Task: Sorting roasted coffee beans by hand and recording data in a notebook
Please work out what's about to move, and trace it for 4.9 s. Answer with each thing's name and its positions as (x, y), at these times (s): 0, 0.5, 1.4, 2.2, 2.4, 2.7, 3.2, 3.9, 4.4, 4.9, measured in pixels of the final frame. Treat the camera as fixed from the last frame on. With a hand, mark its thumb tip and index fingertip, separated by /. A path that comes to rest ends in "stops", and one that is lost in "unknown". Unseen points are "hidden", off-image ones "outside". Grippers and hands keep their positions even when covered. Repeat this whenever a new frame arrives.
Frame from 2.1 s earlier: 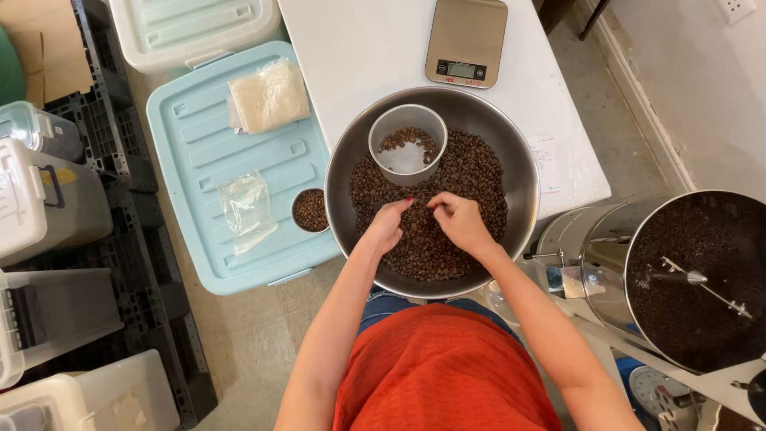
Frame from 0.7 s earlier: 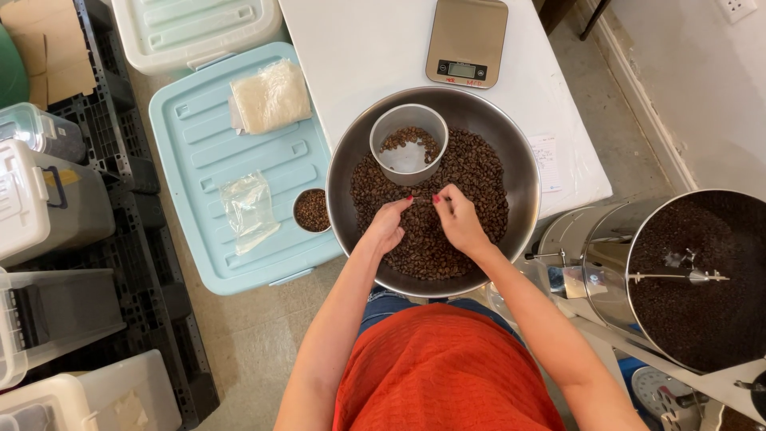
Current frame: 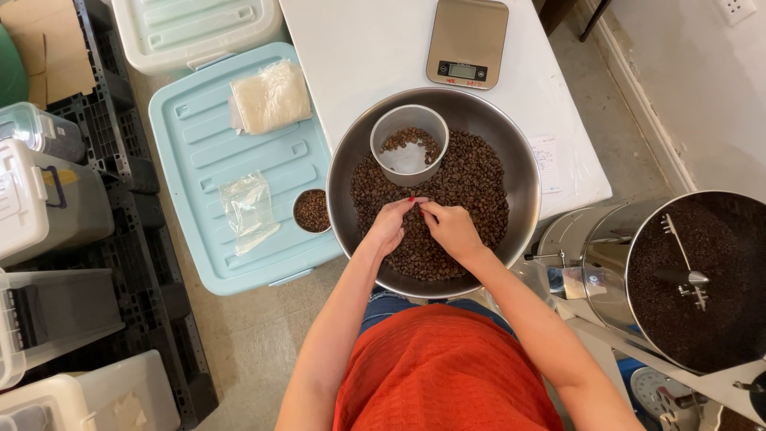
handful of roasted coffee beans: (414, 219) (413, 218) (413, 235) stops
left hand: (416, 193)/(424, 192) (409, 199)/(424, 196) (408, 219)/(389, 223) (408, 208)/(398, 219) (406, 207)/(394, 219) (408, 211)/(394, 223) stops
right hand: (427, 210)/(422, 207) (451, 203)/(446, 213) (467, 225)/(455, 226) (441, 226)/(436, 223) (452, 213)/(445, 220) (443, 225)/(434, 236) (425, 235)/(417, 232) (425, 232)/(415, 234) (439, 222)/(431, 228) (433, 255)/(424, 251)

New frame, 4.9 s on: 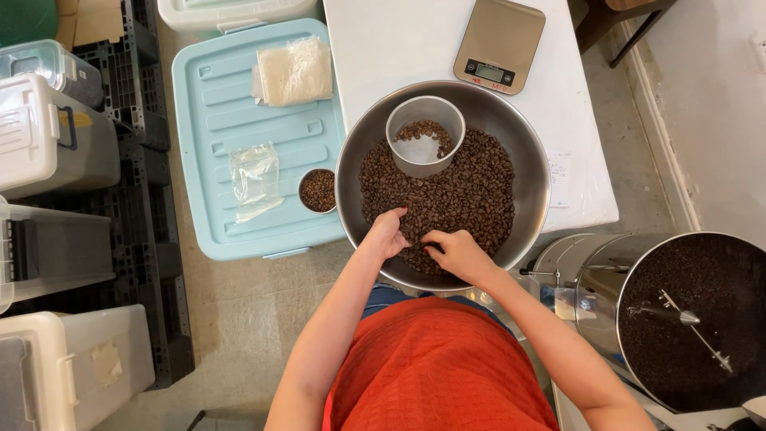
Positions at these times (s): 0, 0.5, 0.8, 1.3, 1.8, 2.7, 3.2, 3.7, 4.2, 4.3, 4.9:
left hand: (413, 203)/(398, 212) (411, 204)/(397, 213) (409, 204)/(396, 214) (410, 203)/(400, 213) (412, 199)/(400, 209) (402, 210)/(403, 215) (409, 200)/(403, 203) (408, 201)/(399, 204) (435, 184)/(419, 198) stops
right hand: (430, 249)/(421, 243) (426, 236)/(422, 238) (454, 220)/(447, 226) (427, 226)/(417, 222) (425, 225)/(425, 226) (415, 206)/(409, 206) (439, 124)/(433, 136) (469, 161)/(458, 158) (458, 205)/(446, 194) (457, 209)/(445, 197) (442, 222)/(438, 218)

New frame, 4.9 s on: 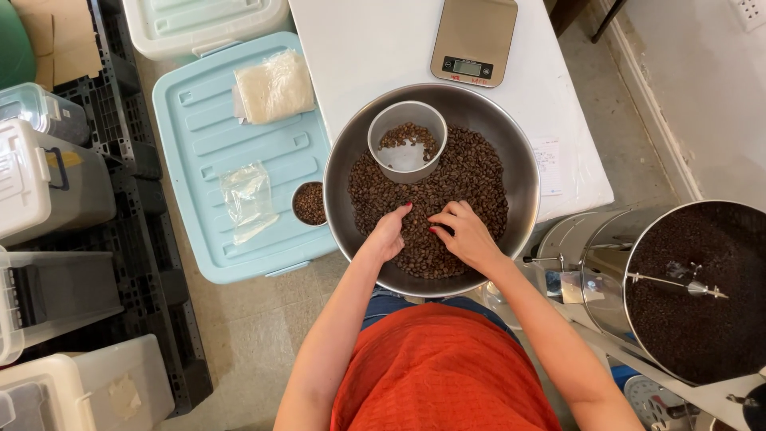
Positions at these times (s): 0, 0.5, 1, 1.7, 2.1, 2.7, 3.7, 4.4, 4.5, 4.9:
left hand: (422, 192)/(407, 204) (415, 197)/(401, 208) (416, 196)/(400, 208) (413, 200)/(402, 207) (413, 198)/(404, 205) (403, 199)/(393, 207) (406, 191)/(397, 203) (405, 197)/(396, 207) (408, 192)/(396, 204) (409, 189)/(395, 202)
right hand: (436, 226)/(431, 222) (447, 207)/(443, 214) (423, 223)/(414, 220) (432, 218)/(422, 210) (424, 213)/(416, 211) (475, 197)/(461, 193) (436, 193)/(428, 187) (458, 205)/(450, 217) (453, 207)/(443, 216) (437, 229)/(428, 230)

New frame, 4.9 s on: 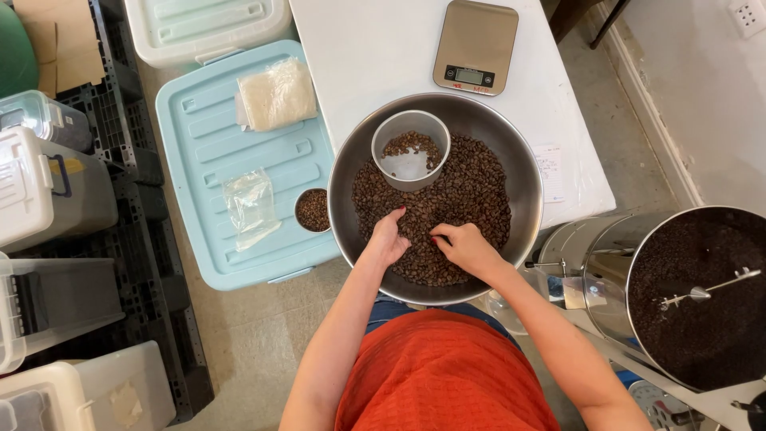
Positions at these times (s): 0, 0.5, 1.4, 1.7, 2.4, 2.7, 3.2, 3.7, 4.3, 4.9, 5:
handful of roasted coffee beans: (409, 226) (409, 226) (410, 227) (410, 226) (409, 225) (410, 226) (410, 226) (410, 235) (413, 233) (420, 240) (420, 241)
left hand: (413, 198)/(398, 210) (407, 205)/(401, 212) (405, 210)/(408, 213) (408, 207)/(409, 211) (408, 208)/(416, 212) (406, 209)/(415, 212) (407, 207)/(411, 212) (401, 222)/(404, 217) (418, 206)/(403, 221) (423, 205)/(415, 221) (423, 205)/(417, 221)
right hand: (440, 236)/(431, 237) (429, 231)/(423, 232) (426, 228)/(418, 225) (427, 222)/(425, 228) (421, 234)/(414, 235) (422, 235)/(419, 228) (426, 226)/(421, 228) (430, 148)/(417, 158) (457, 209)/(456, 196) (450, 234)/(439, 211) (451, 250)/(441, 244)

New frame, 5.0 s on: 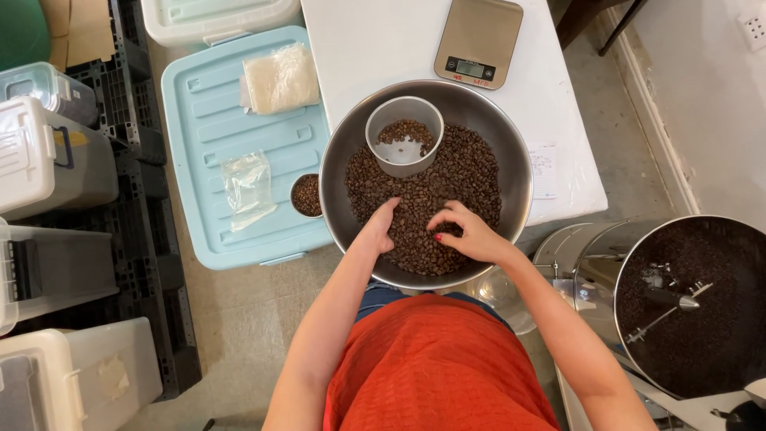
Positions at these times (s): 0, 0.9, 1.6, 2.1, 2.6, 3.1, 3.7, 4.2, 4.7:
left hand: (410, 185)/(404, 204) (409, 192)/(408, 207) (401, 202)/(401, 211) (400, 205)/(402, 214) (406, 208)/(399, 214) (405, 209)/(394, 218) (405, 206)/(392, 214) (399, 204)/(388, 212) (395, 202)/(387, 209)
right hand: (435, 234)/(426, 227) (430, 244)/(425, 243) (414, 227)/(403, 219) (408, 225)/(402, 224) (451, 225)/(443, 237) (429, 242)/(423, 239) (460, 212)/(449, 220) (444, 207)/(438, 206) (450, 193)/(441, 203)

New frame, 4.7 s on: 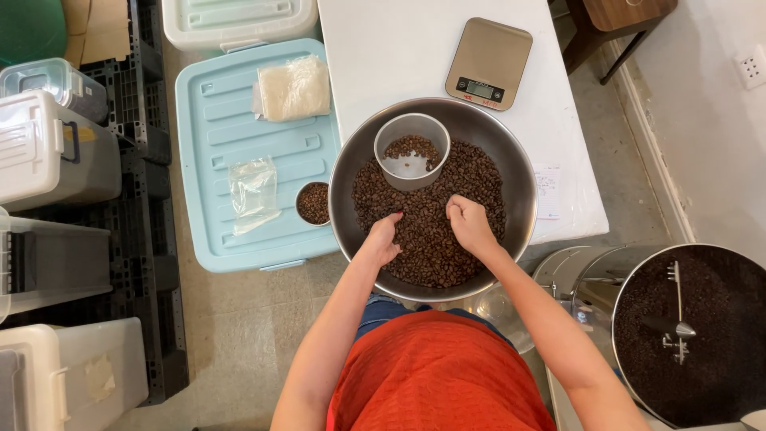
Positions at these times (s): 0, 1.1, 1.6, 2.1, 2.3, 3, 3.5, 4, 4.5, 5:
right hand: (456, 208)/(447, 218) (496, 188)/(486, 193) (452, 229)/(439, 225) (437, 230)/(430, 228) (446, 219)/(443, 220) (449, 232)/(441, 230) (453, 216)/(451, 225) (454, 248)/(444, 248) (454, 253)/(445, 251) (467, 251)/(462, 261)

